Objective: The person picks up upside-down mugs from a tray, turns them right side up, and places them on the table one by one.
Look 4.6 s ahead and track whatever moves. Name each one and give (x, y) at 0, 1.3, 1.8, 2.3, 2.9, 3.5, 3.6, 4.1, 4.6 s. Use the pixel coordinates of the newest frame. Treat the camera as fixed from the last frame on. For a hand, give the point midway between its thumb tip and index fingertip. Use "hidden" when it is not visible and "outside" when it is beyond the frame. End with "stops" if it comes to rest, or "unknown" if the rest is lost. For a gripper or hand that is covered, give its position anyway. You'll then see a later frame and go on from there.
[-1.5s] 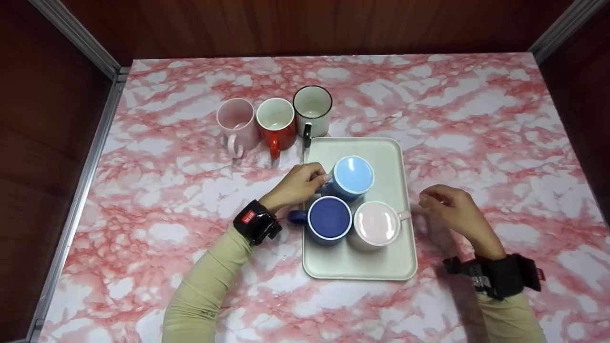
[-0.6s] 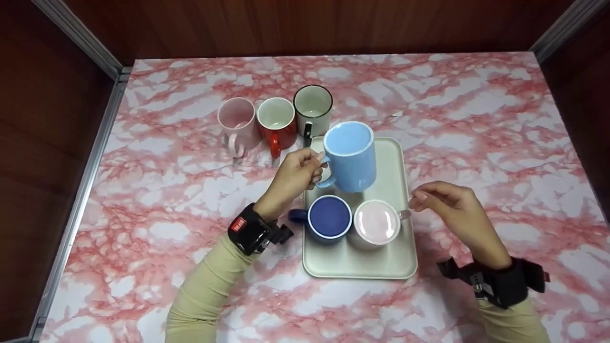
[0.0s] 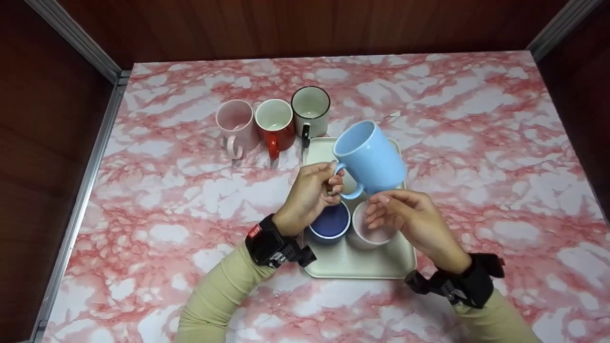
light blue mug: (370, 158) (387, 157) (391, 155) (392, 152) (396, 138) (389, 118) (387, 116) (375, 112) (357, 110)
left hand: (344, 166) (363, 172) (367, 174) (369, 174) (337, 160) (304, 167) (300, 169) (277, 171) (277, 177)
right hand: (378, 198) (380, 194) (386, 192) (391, 191) (402, 174) (399, 150) (397, 147) (385, 133) (372, 125)

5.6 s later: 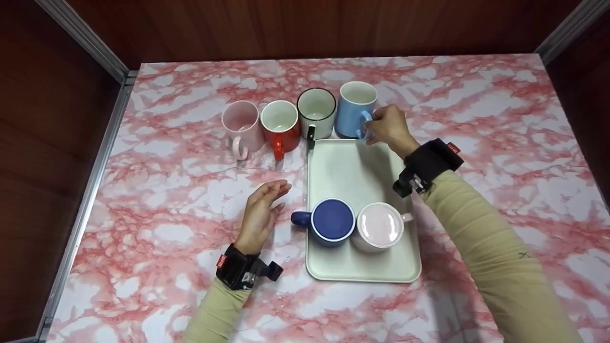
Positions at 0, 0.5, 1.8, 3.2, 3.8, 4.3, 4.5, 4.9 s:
pale pink mug: (377, 228) (377, 228) (377, 228) (378, 228) (379, 230) (387, 203) (391, 191) (393, 175)
left hand: (287, 181) (285, 181) (298, 178) (314, 172) (329, 173) (331, 173) (337, 176) (350, 184)
right hand: (370, 125) (367, 135) (401, 165) (406, 221) (412, 222) (423, 207) (425, 201) (424, 193)

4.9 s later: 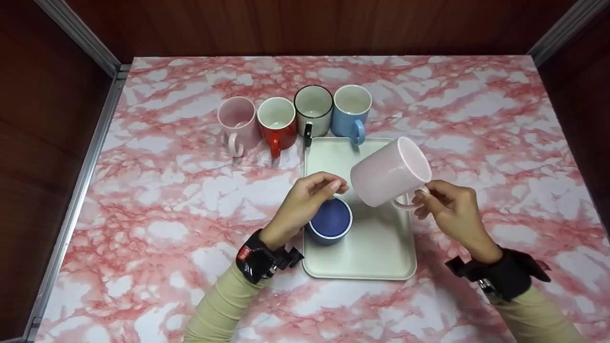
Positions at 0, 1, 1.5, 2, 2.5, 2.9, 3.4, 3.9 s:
pale pink mug: (391, 172) (379, 155) (374, 156) (372, 157) (373, 156) (376, 157) (384, 151) (404, 139)
left hand: (348, 182) (366, 192) (364, 185) (365, 186) (369, 184) (376, 184) (391, 178) (410, 164)
right hand: (420, 191) (393, 186) (384, 188) (380, 191) (380, 189) (384, 189) (413, 188) (430, 187)

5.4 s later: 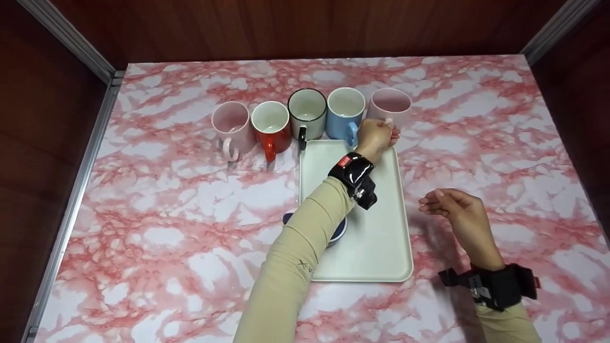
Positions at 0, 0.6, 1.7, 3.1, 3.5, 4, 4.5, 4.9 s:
left hand: (399, 122) (396, 120) (396, 119) (401, 143) (366, 158) (317, 181) (300, 214) (304, 220)
right hand: (435, 191) (434, 190) (434, 189) (423, 191) (420, 193) (406, 199) (380, 209) (372, 213)

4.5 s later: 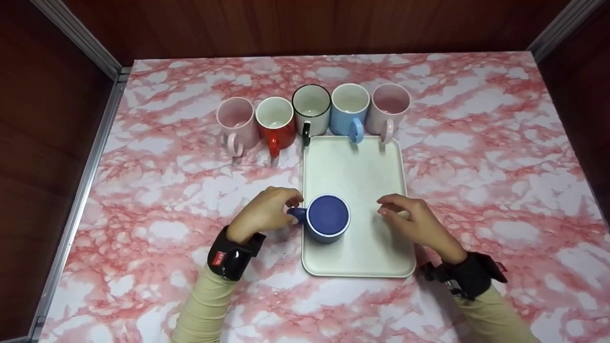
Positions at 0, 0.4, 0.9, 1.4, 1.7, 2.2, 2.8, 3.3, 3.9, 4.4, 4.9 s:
dark blue mug: (327, 218) (328, 218) (329, 218) (333, 219) (337, 215) (342, 203) (354, 195) (360, 192) (366, 189) (375, 186) (379, 180)
left hand: (304, 209) (307, 215) (310, 217) (314, 222) (321, 217) (325, 209) (336, 208) (342, 210) (355, 212) (364, 209) (369, 206)
right hand: (383, 205) (376, 209) (373, 211) (374, 217) (377, 224) (362, 243) (346, 234) (354, 224) (368, 221) (379, 214) (392, 211)

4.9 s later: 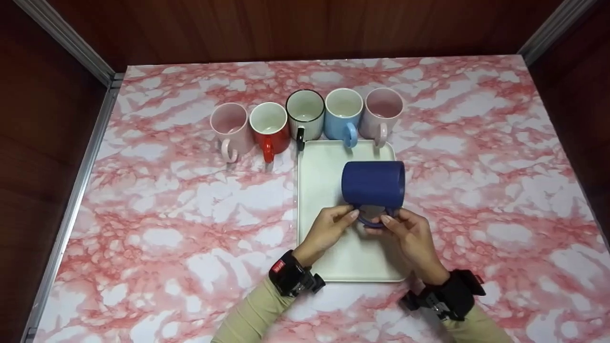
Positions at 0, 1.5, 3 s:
dark blue mug: (373, 185) (427, 142) (419, 119)
left hand: (364, 211) (286, 187) (282, 194)
right hand: (386, 215) (436, 165) (426, 135)

